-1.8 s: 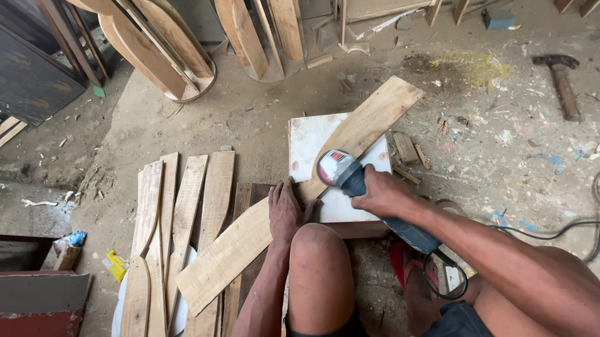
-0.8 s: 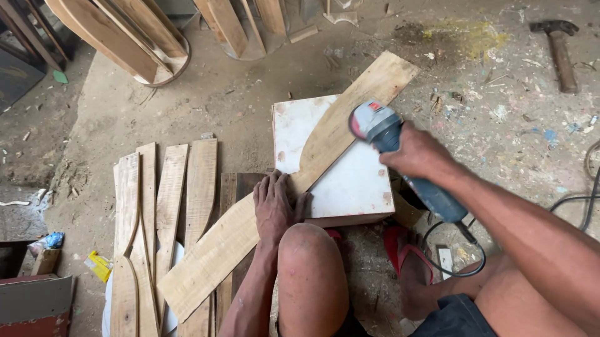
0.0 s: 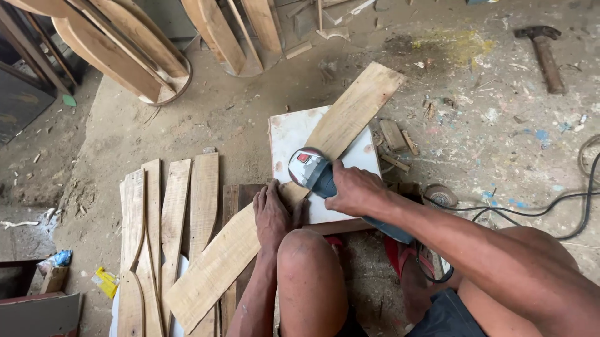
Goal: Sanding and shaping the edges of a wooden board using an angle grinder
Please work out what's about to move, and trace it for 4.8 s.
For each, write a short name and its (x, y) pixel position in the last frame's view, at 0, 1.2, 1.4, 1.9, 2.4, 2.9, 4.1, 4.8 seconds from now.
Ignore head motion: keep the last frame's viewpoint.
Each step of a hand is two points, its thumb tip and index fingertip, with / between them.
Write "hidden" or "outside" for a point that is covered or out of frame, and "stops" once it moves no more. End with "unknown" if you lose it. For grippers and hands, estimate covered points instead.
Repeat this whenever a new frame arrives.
blue corded angle grinder: (349, 195) (398, 157) (431, 131) (463, 102) (451, 109) (426, 99) (440, 104) (442, 108)
right hand: (324, 201)/(339, 166) (372, 157)/(393, 139) (406, 128)/(430, 115) (443, 96)/(454, 92) (428, 102)/(445, 100) (405, 92)/(418, 89) (419, 95)/(430, 92) (421, 103)/(432, 103)

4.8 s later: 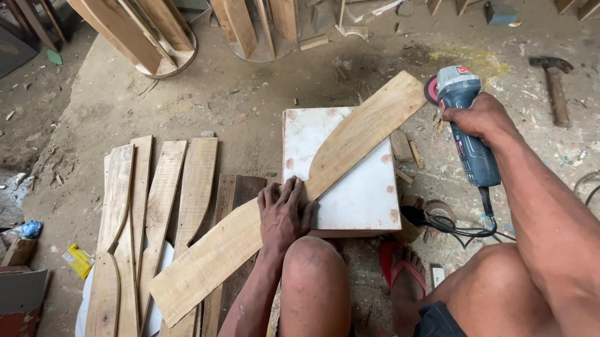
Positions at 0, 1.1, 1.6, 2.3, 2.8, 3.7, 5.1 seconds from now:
curved-edge wooden board: (298, 195) (301, 196) (302, 189) (302, 192) (303, 192) (294, 184) (342, 163)
blue corded angle grinder: (467, 126) (428, 154) (386, 169) (386, 174) (446, 111) (458, 154) (467, 168)
left hand: (314, 203)/(298, 180) (314, 207)/(298, 195) (316, 204)/(298, 194) (313, 207)/(298, 196) (317, 208)/(299, 196) (254, 237)/(239, 215) (273, 210)/(279, 193)
right hand: (446, 117)/(457, 119) (404, 147)/(425, 134) (359, 171)/(388, 144) (366, 178)/(383, 151) (421, 103)/(451, 95) (449, 149)/(447, 142) (438, 160)/(463, 151)

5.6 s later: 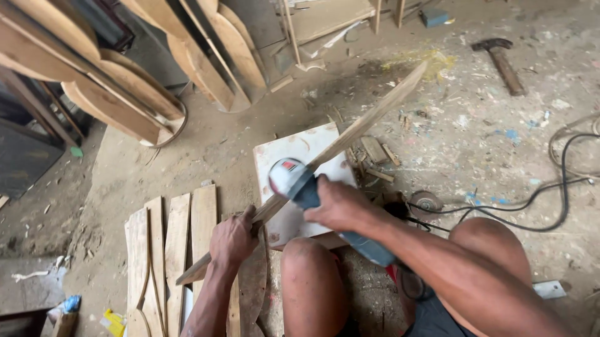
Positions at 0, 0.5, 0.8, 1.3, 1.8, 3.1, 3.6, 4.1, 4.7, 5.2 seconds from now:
curved-edge wooden board: (302, 174) (305, 177) (305, 177) (319, 165) (319, 166) (282, 187) (267, 185) (264, 180) (249, 192) (256, 179)
blue corded angle grinder: (330, 210) (389, 157) (418, 126) (466, 80) (466, 75) (330, 197) (320, 205) (280, 244) (247, 274) (254, 271)
left hand: (252, 237)/(252, 218) (256, 224)/(250, 219) (257, 224)/(251, 221) (255, 227)/(250, 229) (257, 228)/(252, 227) (202, 278)/(199, 267) (217, 267)/(213, 265) (225, 268)/(219, 269) (215, 274)/(211, 275) (217, 276)/(213, 275)
right hand: (301, 217)/(321, 193) (366, 153)/(377, 147) (395, 120)/(406, 117) (443, 72)/(454, 69) (446, 67)/(457, 69) (301, 208)/(319, 189) (297, 206)/(304, 202) (253, 261)/(269, 230) (224, 296)/(236, 258) (225, 297)/(245, 254)

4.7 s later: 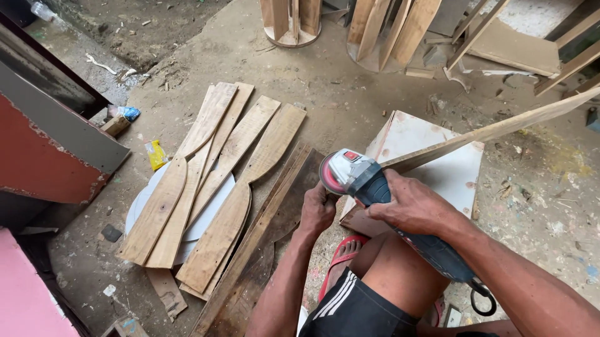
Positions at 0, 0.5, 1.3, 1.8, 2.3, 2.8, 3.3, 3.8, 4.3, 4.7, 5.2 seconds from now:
curved-edge wooden board: (445, 147) (458, 141) (453, 145) (448, 149) (453, 142) (460, 139) (458, 141) (447, 157) (427, 177) (442, 176) (448, 159)
blue corded angle grinder: (394, 211) (403, 213) (514, 179) (495, 180) (429, 203) (469, 195) (424, 207) (512, 188) (589, 212) outside outside
left hand: (344, 189)/(345, 187) (342, 192)/(343, 189) (339, 196)/(344, 192) (340, 197)/(346, 191) (348, 191)/(345, 190) (348, 197)/(343, 196) (352, 191)/(348, 192) (335, 199)/(332, 192) (330, 218)/(318, 181) (360, 193)/(370, 184) (380, 157)/(382, 141)
right hand: (368, 213)/(383, 191) (369, 215)/(393, 193) (491, 166)/(502, 170) (468, 169)/(476, 172) (396, 202)/(410, 183) (430, 187)/(446, 182) (395, 211)/(411, 189) (477, 179)/(484, 179) outside/(595, 194) outside outside

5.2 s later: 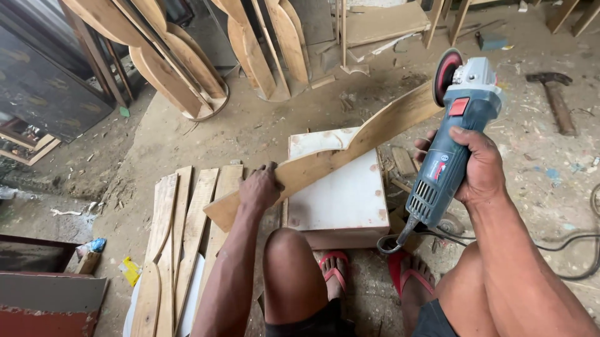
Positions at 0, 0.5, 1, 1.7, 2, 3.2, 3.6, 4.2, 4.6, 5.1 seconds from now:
curved-edge wooden board: (333, 157) (318, 163) (316, 175) (317, 176) (320, 175) (322, 174) stops
blue corded angle grinder: (452, 140) (471, 142) (450, 149) (440, 151) (423, 158) (491, 128) (527, 122) (504, 132) (451, 157) (503, 137)
right hand: (458, 134)/(443, 122) (483, 137)/(458, 118) (451, 147)/(430, 143) (431, 148)/(430, 139) (412, 155)/(412, 146) (479, 119)/(489, 119) (520, 110)/(518, 109) (496, 122)/(495, 121) (436, 148)/(440, 139) (487, 126)/(498, 125)

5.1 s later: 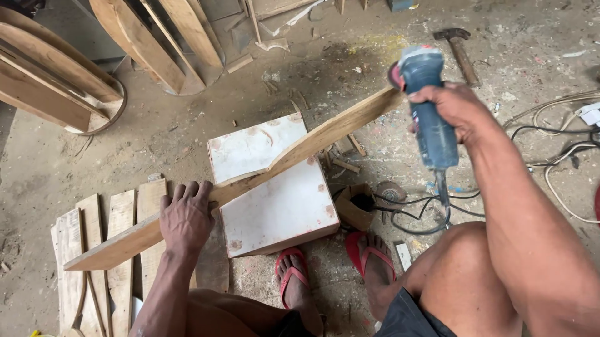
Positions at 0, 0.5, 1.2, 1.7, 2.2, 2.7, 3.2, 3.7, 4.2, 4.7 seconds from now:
curved-edge wooden board: (261, 177) (260, 174) (261, 177) (259, 180) (259, 179) (258, 180) (261, 180) (259, 181) (257, 181) (248, 182)
blue corded angle grinder: (428, 108) (440, 105) (372, 143) (362, 142) (364, 138) (358, 144) (367, 139) (357, 151) (321, 176) (293, 197)
right hand: (413, 99)/(423, 95) (429, 101)/(454, 58) (361, 147)/(359, 127) (352, 142)/(348, 127) (352, 135)/(351, 127) (347, 144)/(342, 131) (353, 139)/(354, 127) (344, 152)/(342, 136) (308, 183)/(305, 159) (280, 210)/(275, 186)

